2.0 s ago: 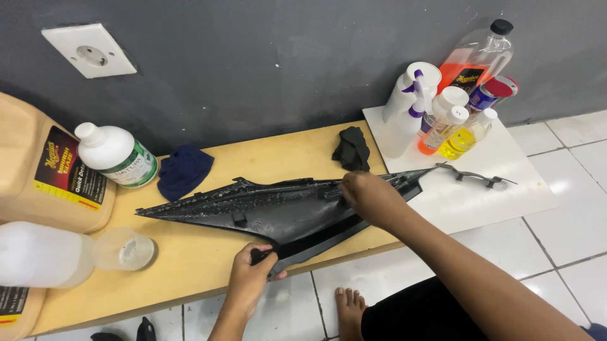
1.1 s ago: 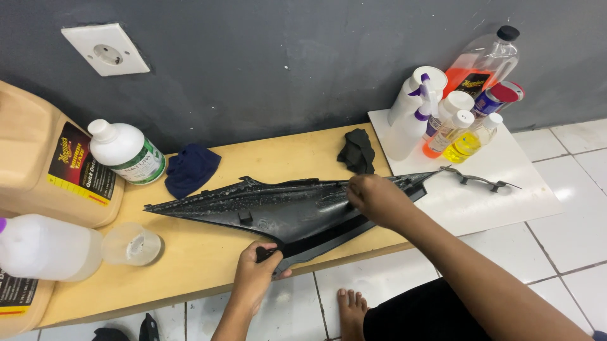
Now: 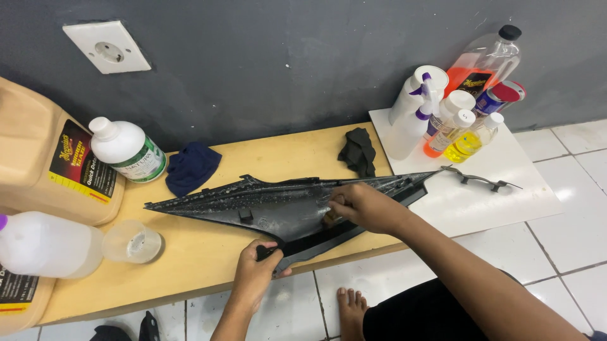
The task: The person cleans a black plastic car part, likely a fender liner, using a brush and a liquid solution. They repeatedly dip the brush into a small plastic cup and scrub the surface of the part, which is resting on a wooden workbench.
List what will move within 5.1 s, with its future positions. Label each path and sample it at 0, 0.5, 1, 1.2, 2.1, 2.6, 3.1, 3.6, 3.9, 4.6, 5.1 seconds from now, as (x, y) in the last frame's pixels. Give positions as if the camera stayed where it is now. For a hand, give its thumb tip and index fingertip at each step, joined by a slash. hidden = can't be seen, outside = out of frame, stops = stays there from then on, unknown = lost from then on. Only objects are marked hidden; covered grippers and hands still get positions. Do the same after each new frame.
small wooden-handled brush: (333, 212) (383, 197) (335, 214) (351, 211) (347, 211) (306, 228) (340, 217) (291, 230) (319, 220) (295, 224) (310, 216)
right hand: (329, 205)/(340, 217) (382, 179)/(390, 193) (333, 199)/(359, 206) (352, 189)/(357, 200) (346, 194)/(358, 205) (305, 218)/(312, 227) (336, 199)/(348, 213) (294, 216)/(296, 226) (312, 203)/(322, 217) (298, 208)/(299, 216) (306, 199)/(321, 216)

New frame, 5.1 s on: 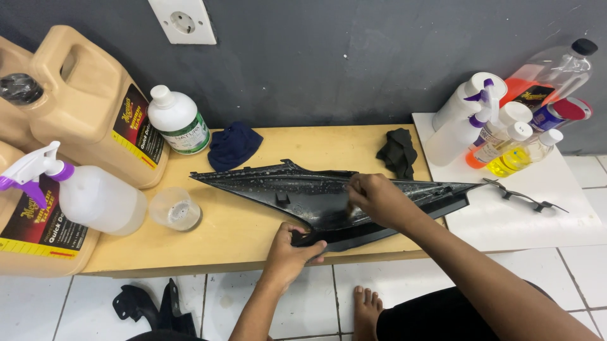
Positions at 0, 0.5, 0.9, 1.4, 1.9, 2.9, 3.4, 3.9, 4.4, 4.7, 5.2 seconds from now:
small wooden-handled brush: (349, 207) (336, 207) (360, 203) (334, 200) (358, 199) (334, 195) (348, 191) (321, 194) (349, 196) (327, 198) (306, 194)
right hand: (347, 191)/(360, 209) (344, 192)/(343, 202) (353, 187)/(361, 200) (342, 188)/(342, 200) (354, 182)/(364, 195) (332, 184)/(332, 200) (353, 172)/(363, 190) (319, 188)/(317, 201) (348, 180)/(359, 194) (327, 187)/(338, 203) (317, 176)/(328, 199)

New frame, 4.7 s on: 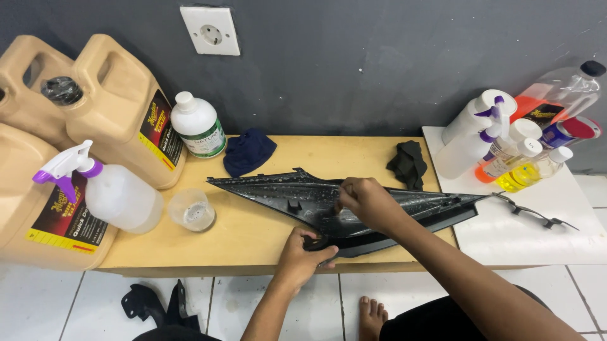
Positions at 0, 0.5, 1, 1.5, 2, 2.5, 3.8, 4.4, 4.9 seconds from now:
small wooden-handled brush: (339, 206) (318, 201) (324, 206) (327, 214) (315, 212) (339, 226) (316, 208) (303, 211) (315, 212)
right hand: (339, 195)/(350, 211) (329, 184)/(339, 207) (325, 191)/(331, 208) (334, 195)/(345, 213) (315, 197)/(318, 212) (333, 203)/(345, 219) (325, 190)/(323, 204) (317, 211)/(331, 222) (333, 205)/(337, 223)

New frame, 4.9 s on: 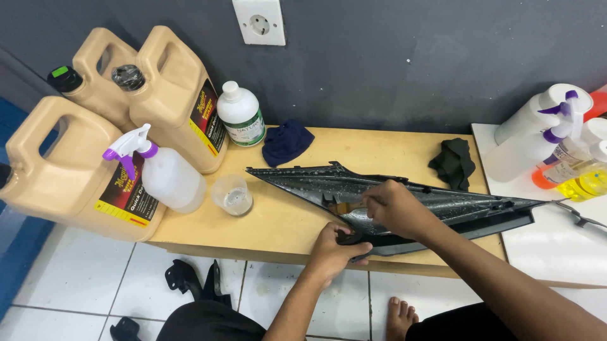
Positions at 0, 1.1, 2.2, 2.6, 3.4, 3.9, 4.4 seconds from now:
small wooden-handled brush: (349, 207) (347, 191) (354, 191) (358, 192) (317, 184) (294, 188) (321, 196)
right hand: (369, 201)/(372, 219) (370, 186)/(359, 187) (382, 182)/(371, 189) (379, 179)/(376, 183) (325, 172)/(323, 180) (307, 183)/(308, 194) (332, 181)/(339, 195)

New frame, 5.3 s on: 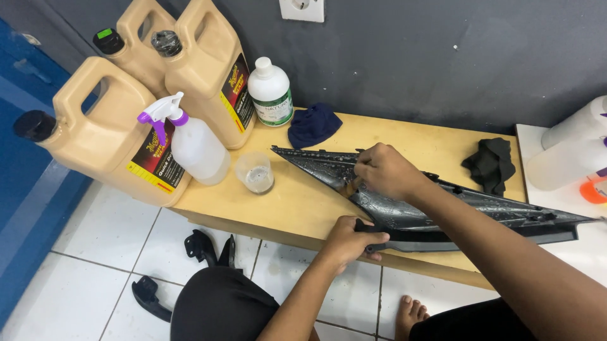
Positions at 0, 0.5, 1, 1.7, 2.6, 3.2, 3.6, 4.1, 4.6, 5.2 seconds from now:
small wooden-handled brush: (353, 186) (341, 178) (342, 181) hidden (363, 185) (370, 187) (369, 184) (356, 179) (364, 193) (382, 209)
right hand: (360, 167)/(358, 178) (351, 165)/(348, 172) (346, 176)/(355, 186) (341, 183)/(351, 191) (367, 176)/(379, 186) (376, 173)/(376, 180) (375, 172)/(374, 179) (373, 165)/(363, 174) (374, 174)/(374, 184) (385, 190)/(388, 202)

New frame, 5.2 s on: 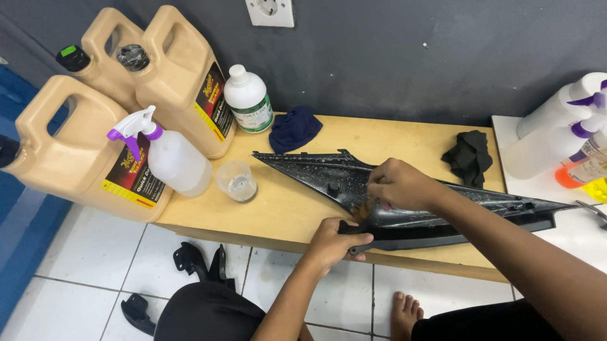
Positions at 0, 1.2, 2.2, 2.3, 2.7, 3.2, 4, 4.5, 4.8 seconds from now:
small wooden-handled brush: (365, 207) (384, 212) (436, 222) (421, 223) (420, 218) (410, 214) (430, 214) (439, 194) (427, 190)
right hand: (367, 189)/(370, 200) (391, 192)/(388, 202) (417, 197)/(422, 203) (406, 194)/(410, 203) (421, 187)/(430, 208) (412, 191)/(415, 209) (427, 187)/(432, 206) (438, 175)/(442, 191) (435, 173)/(430, 186)

